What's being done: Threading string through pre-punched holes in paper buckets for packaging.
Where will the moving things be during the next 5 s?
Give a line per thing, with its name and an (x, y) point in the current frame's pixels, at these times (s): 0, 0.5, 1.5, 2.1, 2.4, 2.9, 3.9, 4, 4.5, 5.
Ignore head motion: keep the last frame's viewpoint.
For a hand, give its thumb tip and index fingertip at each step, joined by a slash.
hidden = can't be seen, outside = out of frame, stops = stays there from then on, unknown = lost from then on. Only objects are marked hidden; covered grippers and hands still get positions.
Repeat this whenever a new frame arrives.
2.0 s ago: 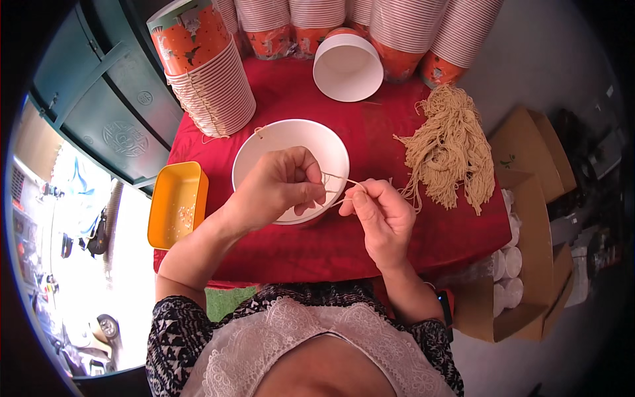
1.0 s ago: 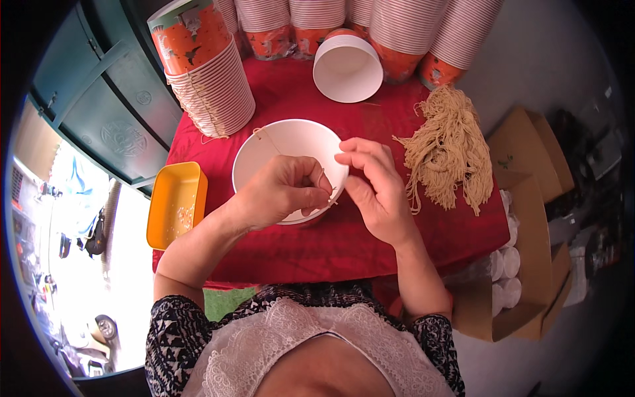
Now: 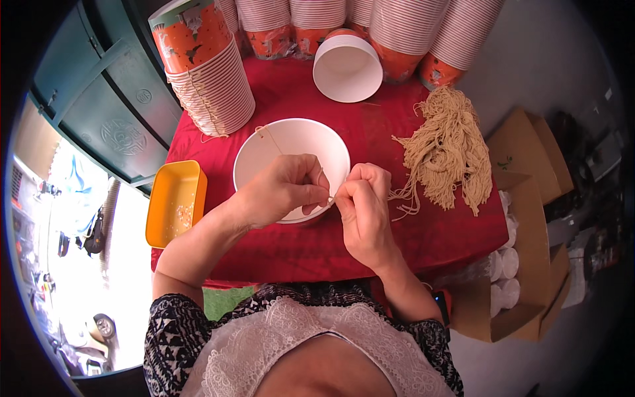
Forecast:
piece of tan string: (280, 150) (279, 148) (284, 157) (285, 157) (281, 156) (276, 153) (275, 141) (274, 140) (326, 182) (329, 182)
left hand: (324, 197)/(323, 194) (322, 201)/(322, 193) (320, 199)/(315, 193) (324, 201)/(318, 196) (319, 196)/(310, 190) (323, 192)/(317, 186) (320, 176)/(319, 174) (320, 174)/(319, 175) (311, 192)/(308, 190) (317, 201)/(317, 195)
right hand: (334, 198)/(340, 196) (330, 204)/(336, 205) (333, 195)/(328, 187) (332, 196)/(330, 192) (329, 197)/(331, 193) (332, 194)/(341, 190) (338, 191)/(342, 187) (333, 192)/(337, 187) (334, 184)/(338, 183) (333, 190)/(337, 186)

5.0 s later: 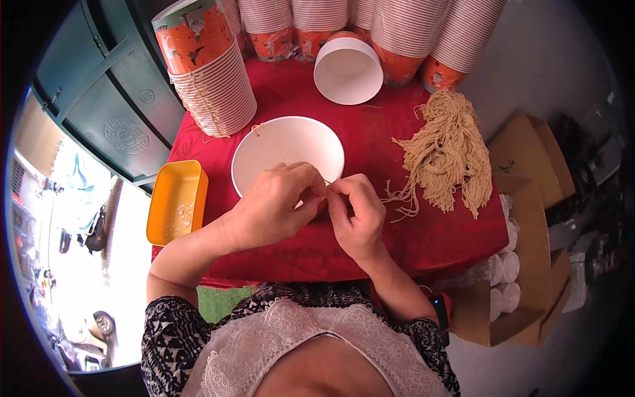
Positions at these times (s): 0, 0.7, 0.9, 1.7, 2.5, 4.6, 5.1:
orange Halloween paper bucket: (288, 162) (287, 162) (287, 162) (286, 163) (295, 110) (201, 25) (199, 26)
piece of tan string: (326, 183) (286, 154) (285, 153) (319, 158) (413, 206) hidden hidden
left hand: (314, 201)/(314, 195) (314, 191)/(314, 183) (315, 198)/(320, 188) (301, 199)/(301, 202) (234, 204)/(228, 185) (170, 1)/(167, 4) (170, 11)/(168, 12)
right hand: (331, 190)/(335, 186) (329, 194)/(326, 198) (330, 193)/(326, 199) (347, 177)/(353, 181) (348, 164)/(357, 165) (336, 175)/(335, 176) (336, 175)/(336, 176)

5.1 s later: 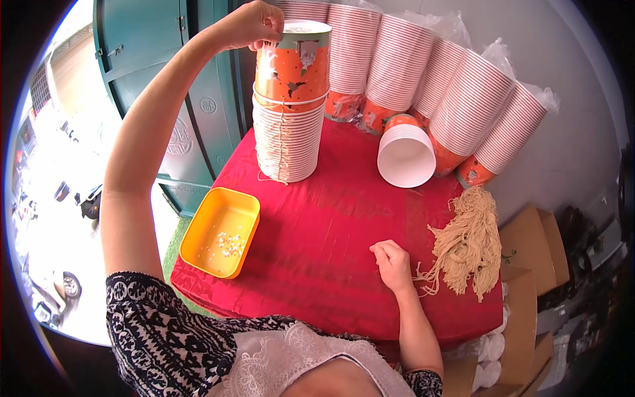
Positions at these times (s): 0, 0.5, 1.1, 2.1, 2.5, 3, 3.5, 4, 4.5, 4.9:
orange Halloween paper bucket: (406, 158) (406, 158) (406, 158) (403, 158) (402, 160) (406, 175) (407, 198) (363, 216) (367, 218) (376, 216)
left hand: (275, 38)/(273, 38) (277, 41)/(273, 41) (273, 45)/(267, 43) (378, 161)/(369, 157) (376, 155)/(370, 154) (376, 187)/(381, 152) (389, 247)/(396, 218) (368, 233)/(376, 220) (370, 242)/(373, 235) (372, 248)/(375, 242)
right hand: (375, 248)/(374, 249) (377, 247)/(373, 248) (374, 249)/(373, 249) (426, 176)/(433, 172) (425, 174)/(430, 175) (431, 189)/(440, 181) (408, 209)/(408, 209) (388, 237)/(387, 235) (390, 244)/(385, 237) (379, 253)/(381, 245)

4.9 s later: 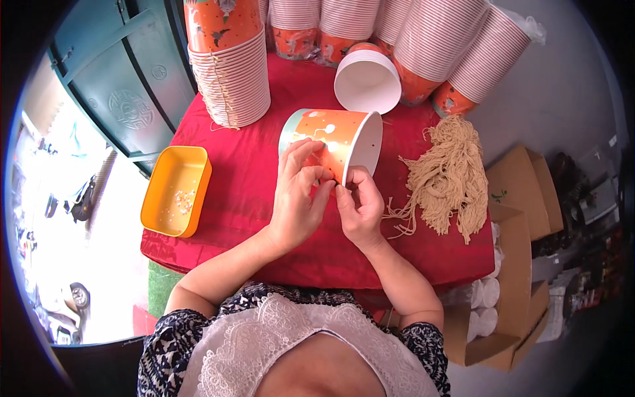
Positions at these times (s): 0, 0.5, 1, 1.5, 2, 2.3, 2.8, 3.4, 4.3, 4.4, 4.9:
orange Halloween paper bucket: (329, 147) (329, 151) (330, 153) (317, 147) (302, 164) (300, 164) (300, 164) (300, 164) (300, 164) (300, 164) (310, 174)
piece of tan string: hidden hidden hidden hidden hidden hidden (378, 218) (354, 221) (372, 212) (377, 222) (393, 218)
left hand: (327, 183)/(326, 175) (316, 189)/(312, 183) (309, 194)/(305, 189) (211, 165)/(207, 161) (170, 178)/(168, 178) (165, 163)/(171, 153) (231, 186)/(242, 183) (247, 208)/(258, 204) (295, 235)/(293, 235) (268, 210)/(267, 211) (290, 212)/(289, 208)
right hand: (336, 188)/(338, 178) (325, 196)/(329, 185) (317, 200)/(322, 189) (337, 179)/(335, 176) (312, 223)/(319, 204) (411, 212)/(415, 209) (386, 215)/(387, 209) (361, 220)/(364, 222) (318, 244)/(323, 246) (323, 240)/(330, 243) (341, 238)/(346, 242)

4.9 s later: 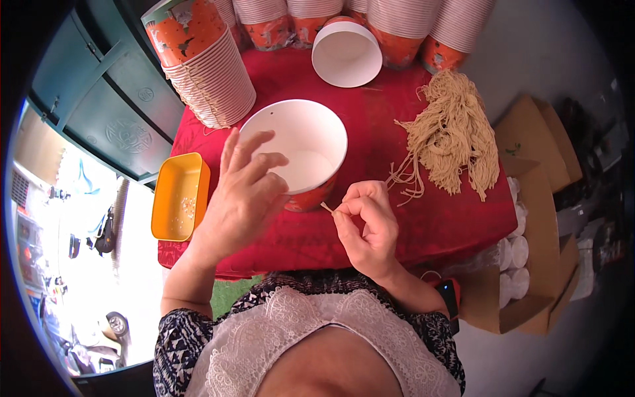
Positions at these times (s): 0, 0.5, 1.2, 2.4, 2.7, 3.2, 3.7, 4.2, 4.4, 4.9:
orange Halloween paper bucket: (295, 153) (297, 155) (297, 155) (294, 155) (293, 155) (292, 154) (277, 148) (284, 147) stops
piece of tan string: (389, 182) (392, 182) (389, 185) (386, 183) (386, 183) (373, 190) (373, 175) (339, 153) (329, 159) (333, 150)
left hand: (281, 195)/(278, 191) (285, 201)/(294, 181) (299, 194)/(299, 190) (302, 191)/(317, 173) (310, 196)/(325, 187) (303, 186)/(299, 185) (320, 171)/(310, 181) (329, 168)/(329, 168) stops
right hand: (338, 212)/(344, 216) (339, 210)/(345, 214) (339, 217)/(345, 218) (329, 203)/(335, 205) (327, 199)/(333, 201) (324, 212)/(326, 206) (324, 183)/(324, 183) (352, 149)/(340, 151) (349, 161)/(338, 161) (337, 167)/(335, 153)

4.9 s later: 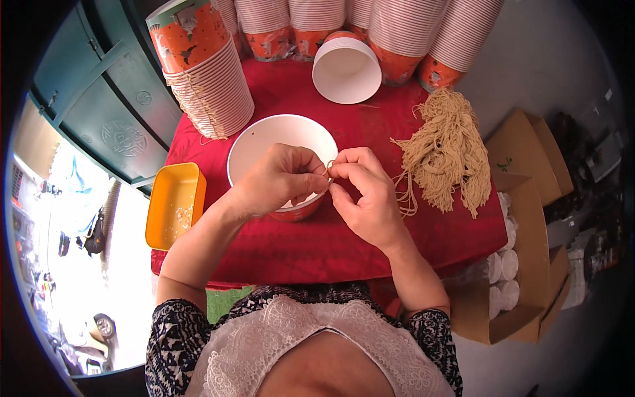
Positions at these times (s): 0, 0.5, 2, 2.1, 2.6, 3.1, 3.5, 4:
piece of tan string: (331, 169) (329, 174) (329, 179) (327, 180) (334, 182) (326, 190) (324, 186) (320, 194)
left hand: (325, 182)/(322, 186) (322, 180)/(320, 181) (322, 190)/(317, 181) (322, 191)/(315, 181) (307, 180)/(307, 177) (311, 183)/(308, 177) (307, 202)/(310, 196) (313, 191)/(311, 185)
right hand: (334, 186)/(333, 173) (334, 189)/(340, 186) (330, 183)/(328, 178) (330, 183)/(330, 178) (336, 201)/(338, 200) (333, 197)/(336, 194) (325, 186)/(328, 186) (324, 196)/(324, 191)

